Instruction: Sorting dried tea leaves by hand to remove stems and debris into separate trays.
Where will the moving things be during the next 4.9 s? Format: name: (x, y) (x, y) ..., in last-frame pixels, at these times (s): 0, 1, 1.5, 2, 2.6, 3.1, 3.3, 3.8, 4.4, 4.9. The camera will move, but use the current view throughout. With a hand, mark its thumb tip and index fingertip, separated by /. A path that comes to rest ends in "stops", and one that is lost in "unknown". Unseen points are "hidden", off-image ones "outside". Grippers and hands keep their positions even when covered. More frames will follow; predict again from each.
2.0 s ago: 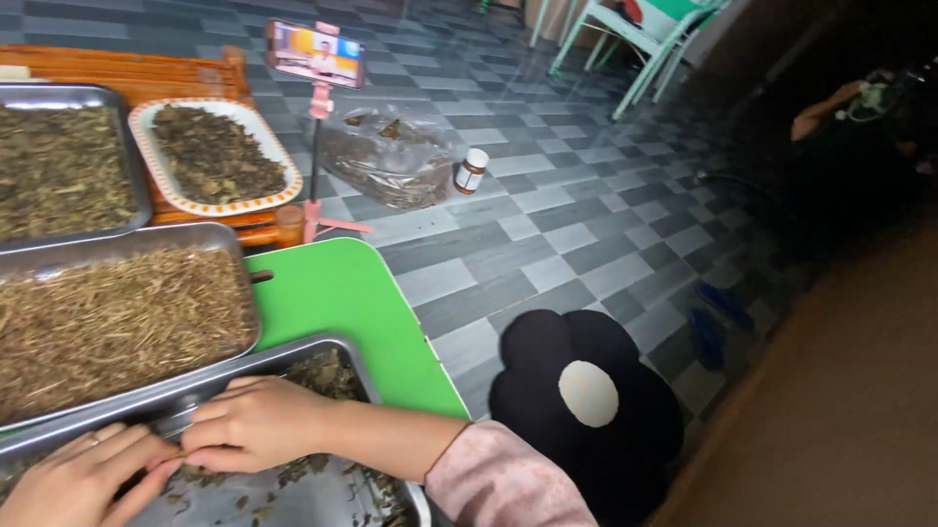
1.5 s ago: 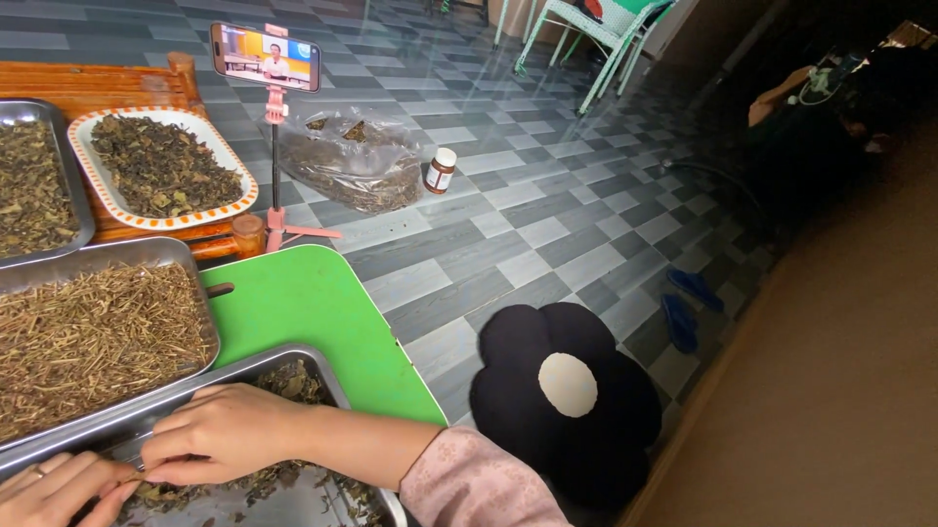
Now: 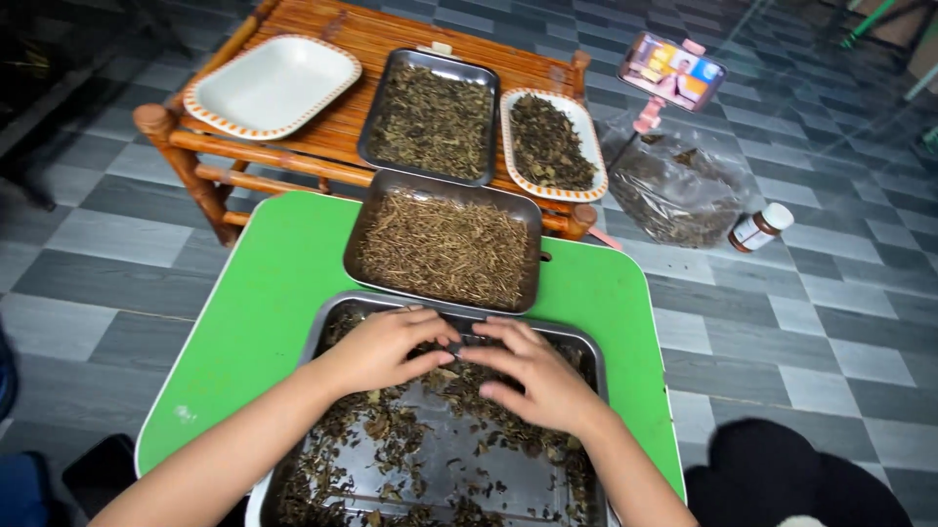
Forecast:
left hand: (449, 357)/(456, 342) (445, 377)/(463, 354) (448, 370)/(444, 359) (456, 367)/(454, 351) (451, 360)/(449, 356) (450, 354)/(449, 353) (451, 360)/(448, 358) (425, 304)/(424, 270) (428, 366)/(430, 348) (420, 367)/(430, 353)
right hand: (481, 390)/(462, 358) (487, 362)/(473, 340) (478, 361)/(472, 350) (466, 360)/(472, 359) (470, 368)/(466, 345) (464, 369)/(475, 361) (467, 364)/(476, 362) (464, 379)/(457, 362) (468, 382)/(449, 366) (474, 377)/(461, 364)

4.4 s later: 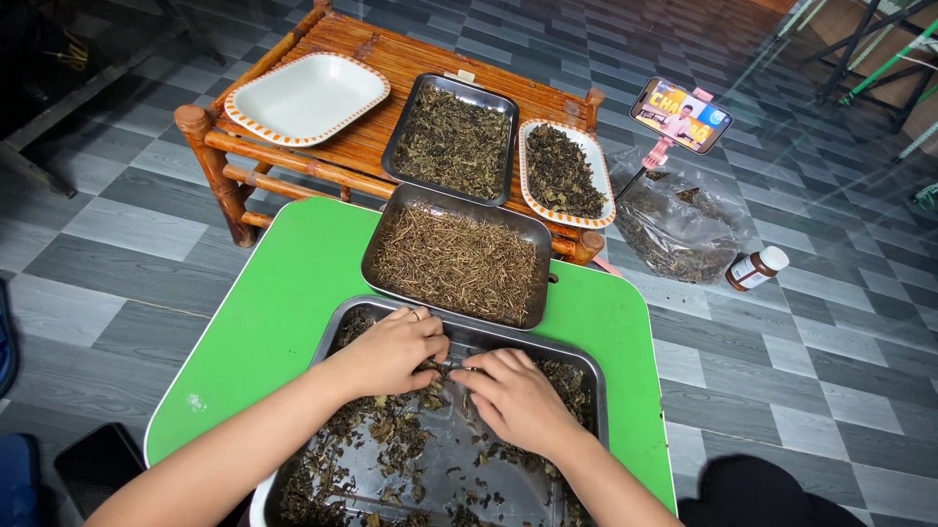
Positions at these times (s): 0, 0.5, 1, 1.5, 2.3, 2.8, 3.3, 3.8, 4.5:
left hand: (435, 376)/(438, 359) (427, 377)/(438, 364) (435, 379)/(437, 380) (455, 350)/(445, 347) (446, 343)/(437, 342) (431, 336)/(429, 334) (410, 353)/(390, 352) (413, 333)/(415, 329) (407, 360)/(412, 357)
right hand: (474, 394)/(456, 377) (480, 390)/(468, 377) (469, 394)/(460, 378) (458, 363)/(462, 346) (467, 348)/(465, 349) (517, 312)/(512, 303) (509, 322)/(500, 314) (449, 375)/(439, 358) (458, 372)/(449, 356)

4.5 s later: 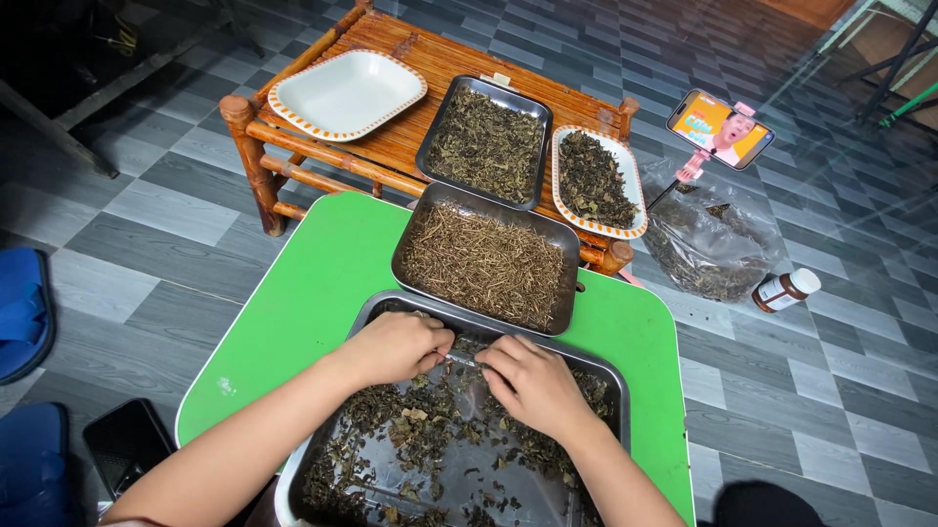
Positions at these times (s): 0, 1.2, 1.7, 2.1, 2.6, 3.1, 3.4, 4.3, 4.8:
left hand: (431, 359)/(437, 356) (424, 325)/(444, 326) (436, 348)/(446, 344) (439, 333)/(441, 331) (442, 342)/(440, 339) (436, 339)/(439, 338) (427, 314)/(437, 319) (439, 369)/(437, 365) (408, 381)/(412, 379)
right hand: (483, 375)/(474, 358) (486, 378)/(480, 378) (453, 450)/(433, 375) (482, 378)/(474, 375) (479, 383)/(474, 373) (477, 385)/(475, 377) (428, 433)/(409, 384) (482, 369)/(477, 371) (464, 381)/(462, 377)

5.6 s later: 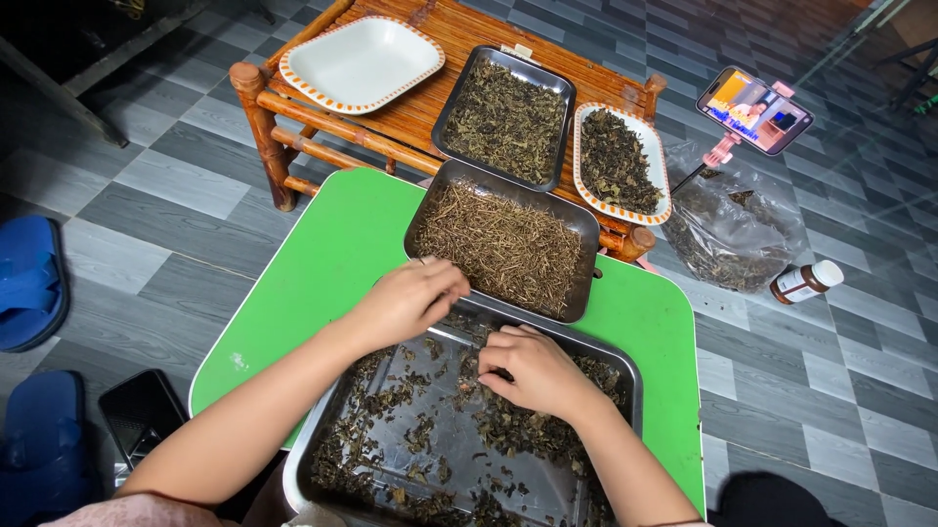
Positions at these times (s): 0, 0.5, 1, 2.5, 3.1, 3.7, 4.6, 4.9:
left hand: (451, 301)/(463, 295) (459, 380)/(469, 374) (452, 339)/(462, 334) (423, 463)/(430, 429) (426, 402)/(422, 397) (381, 412)/(396, 418) (434, 458)/(477, 361) (459, 496)/(514, 405)
right hand: (483, 377)/(495, 379) (474, 396)/(470, 395) (456, 426)/(459, 417) (530, 335)/(513, 297) (452, 427)/(448, 423) (519, 297)/(522, 256) (488, 521)/(485, 428) outside/(464, 457)

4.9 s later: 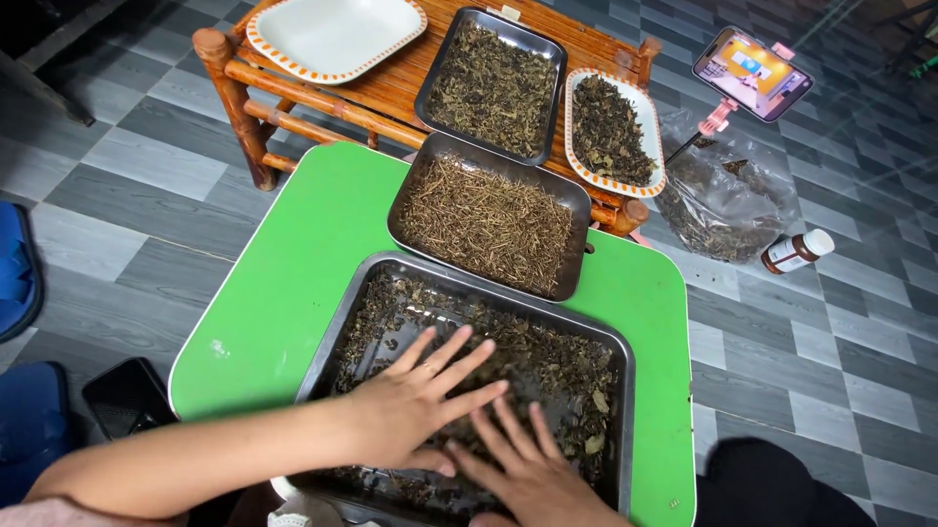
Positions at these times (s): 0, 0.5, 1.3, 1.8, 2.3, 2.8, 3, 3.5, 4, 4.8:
left hand: (453, 481)/(507, 389) (415, 458)/(443, 361) (406, 453)/(420, 387) (420, 457)/(426, 380) (442, 462)/(442, 411) (453, 466)/(463, 435) (454, 462)/(459, 444) (455, 478)/(442, 470) (448, 483)/(442, 481) (458, 452)/(470, 442)
right hand: (472, 520)/(457, 441) (534, 456)/(528, 396) (504, 477)/(489, 426) (508, 422)/(499, 388) (478, 431)/(479, 429) (458, 453)/(467, 461) (454, 459)/(462, 464) (504, 423)/(501, 411) (536, 432)/(546, 434) (501, 458)/(499, 455)

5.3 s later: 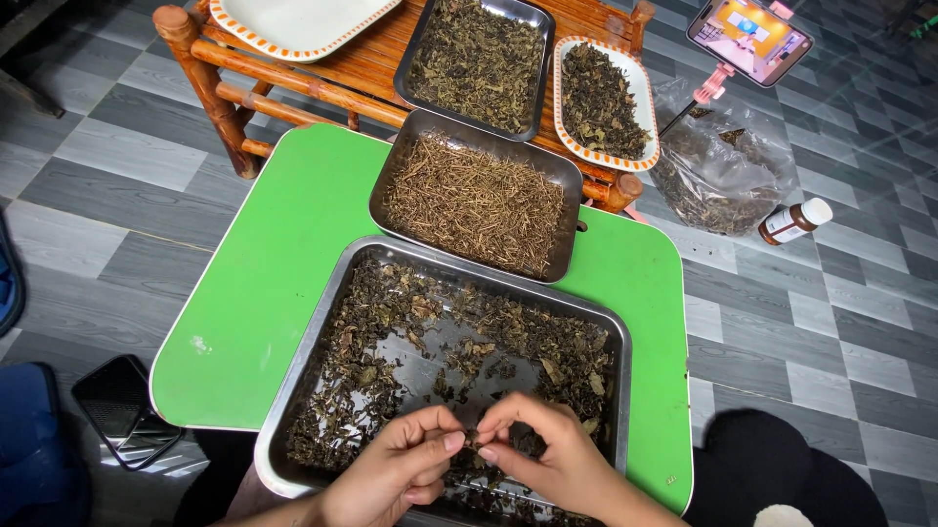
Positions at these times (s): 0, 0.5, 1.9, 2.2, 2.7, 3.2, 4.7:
right hand: (481, 452)/(479, 434) (482, 431)/(471, 415) (467, 449)/(465, 430) (465, 445)/(467, 438) (472, 448)/(472, 440) (473, 454)/(479, 459) (476, 434)/(477, 437)

